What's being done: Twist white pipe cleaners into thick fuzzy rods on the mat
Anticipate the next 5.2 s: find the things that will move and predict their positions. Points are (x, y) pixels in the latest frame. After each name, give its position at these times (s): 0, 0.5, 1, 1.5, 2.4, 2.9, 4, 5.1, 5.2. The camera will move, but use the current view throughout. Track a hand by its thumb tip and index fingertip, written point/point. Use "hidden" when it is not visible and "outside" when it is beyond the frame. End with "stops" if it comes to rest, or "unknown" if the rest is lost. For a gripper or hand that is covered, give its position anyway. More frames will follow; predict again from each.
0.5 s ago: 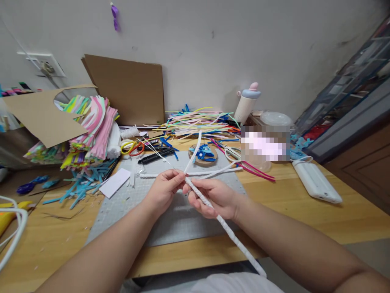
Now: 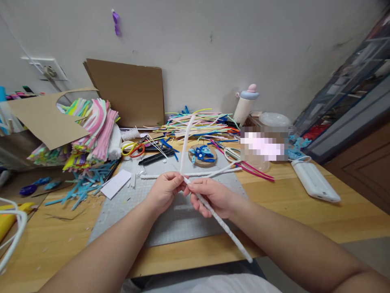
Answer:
wire rod wrapped in white pipe cleaner: (196, 194) (195, 191) (197, 193) (196, 192) (195, 192) (191, 185) stops
left hand: (186, 177)/(187, 181) (186, 175)/(188, 179) (187, 177)/(188, 179) (188, 179)/(188, 181) (188, 177)/(188, 181) (188, 179)/(187, 183) (191, 181)/(188, 188) stops
right hand: (188, 185)/(185, 195) (189, 181)/(182, 192) (189, 184)/(190, 192) (190, 183)/(186, 192) (190, 182)/(185, 194) (189, 186)/(193, 193) (189, 186)/(195, 194) (190, 188)/(196, 195) (191, 189)/(199, 197)

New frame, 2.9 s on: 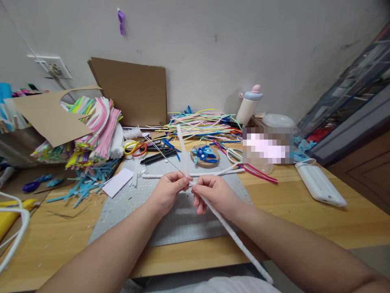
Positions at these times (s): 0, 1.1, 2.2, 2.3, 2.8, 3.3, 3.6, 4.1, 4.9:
wire rod wrapped in white pipe cleaner: (193, 185) (195, 187) (194, 185) (194, 186) (194, 186) (194, 188) (196, 191) (198, 193) (196, 190)

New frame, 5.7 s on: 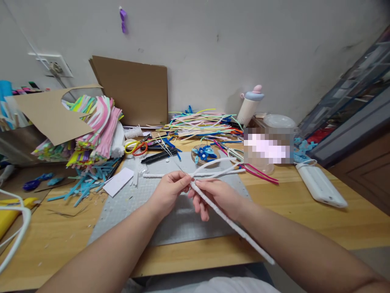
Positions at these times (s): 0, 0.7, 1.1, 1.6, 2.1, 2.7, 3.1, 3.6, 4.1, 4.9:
right hand: (195, 183)/(191, 198) (194, 186)/(200, 193) (196, 183)/(196, 194) (194, 190)/(204, 197) (195, 184)/(193, 192) (195, 187)/(202, 194) (196, 188)/(203, 195) (197, 185)/(198, 195) (195, 193)/(207, 204) (194, 190)/(200, 196)

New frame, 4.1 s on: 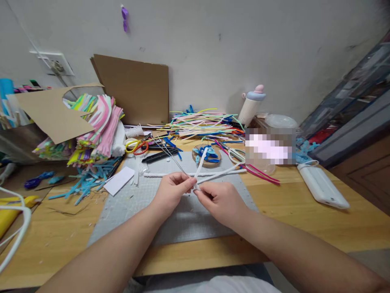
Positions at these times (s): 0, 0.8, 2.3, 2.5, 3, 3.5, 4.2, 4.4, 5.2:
wire rod wrapped in white pipe cleaner: (196, 186) (197, 185) (193, 178) (193, 178) (194, 177) (193, 177) (194, 178) (195, 178) (200, 177)
left hand: (197, 179)/(192, 187) (195, 179)/(191, 184) (191, 174)/(190, 177) (190, 173)/(190, 177) (187, 169)/(186, 175) (189, 171)/(188, 175) (191, 172)/(190, 177) (188, 170)/(191, 173) (195, 181)/(198, 182)
right hand: (196, 192)/(209, 204) (195, 190)/(201, 196) (196, 183)/(188, 179) (197, 182)/(188, 180) (196, 181)/(201, 190) (197, 182)/(201, 191) (197, 182)/(199, 190) (198, 182)/(201, 190) (201, 176)/(199, 183)

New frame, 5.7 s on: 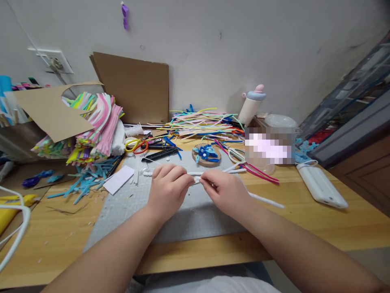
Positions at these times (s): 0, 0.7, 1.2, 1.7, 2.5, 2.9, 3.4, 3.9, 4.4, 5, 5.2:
wire rod wrapped in white pipe cleaner: (199, 179) (196, 181) (195, 181) (201, 179) (200, 173) (197, 179) (201, 179) (201, 174) (205, 169) (202, 173) (200, 175)
left hand: (193, 180)/(192, 183) (191, 179)/(190, 182) (189, 181)/(195, 184) (190, 181)/(189, 156) (194, 182)/(196, 181) (187, 179)/(194, 173) (194, 181)/(202, 171) (194, 184)/(199, 183) (188, 196)/(197, 202) (195, 184)/(199, 184) (192, 184)/(196, 185)
right hand: (202, 180)/(203, 186) (201, 185)/(203, 190) (198, 185)/(196, 188) (200, 183)/(202, 190) (206, 176)/(200, 176) (199, 184)/(199, 186) (202, 183)/(202, 189) (206, 173)/(200, 171) (206, 171)/(205, 174) (202, 173)/(203, 177) (205, 173)/(199, 171)

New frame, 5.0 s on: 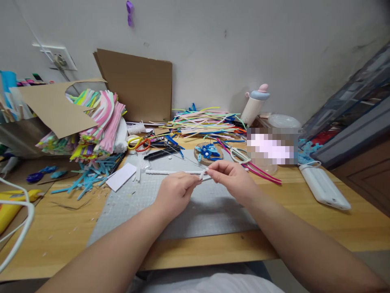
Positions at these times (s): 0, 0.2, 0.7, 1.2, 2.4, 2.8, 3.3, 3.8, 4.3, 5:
wire rod wrapped in white pipe cleaner: (205, 171) (203, 173) (204, 173) (203, 183) (205, 177) (204, 173) (198, 178) (207, 171) (203, 183) (199, 178)
left hand: (198, 182)/(202, 182) (195, 182)/(199, 183) (189, 189)/(199, 192) (197, 181)/(201, 180) (193, 177)/(199, 158) (199, 181)/(200, 184) (194, 176)/(195, 177) (192, 182)/(200, 176) (197, 182)/(202, 181) (194, 177)/(194, 180)
right hand: (206, 171)/(206, 175) (208, 172)/(202, 169) (205, 173)/(205, 176) (205, 186)/(204, 192) (204, 178)/(208, 185) (205, 173)/(206, 177) (200, 183)/(199, 182) (206, 171)/(210, 179) (205, 184)/(203, 188) (204, 180)/(202, 181)

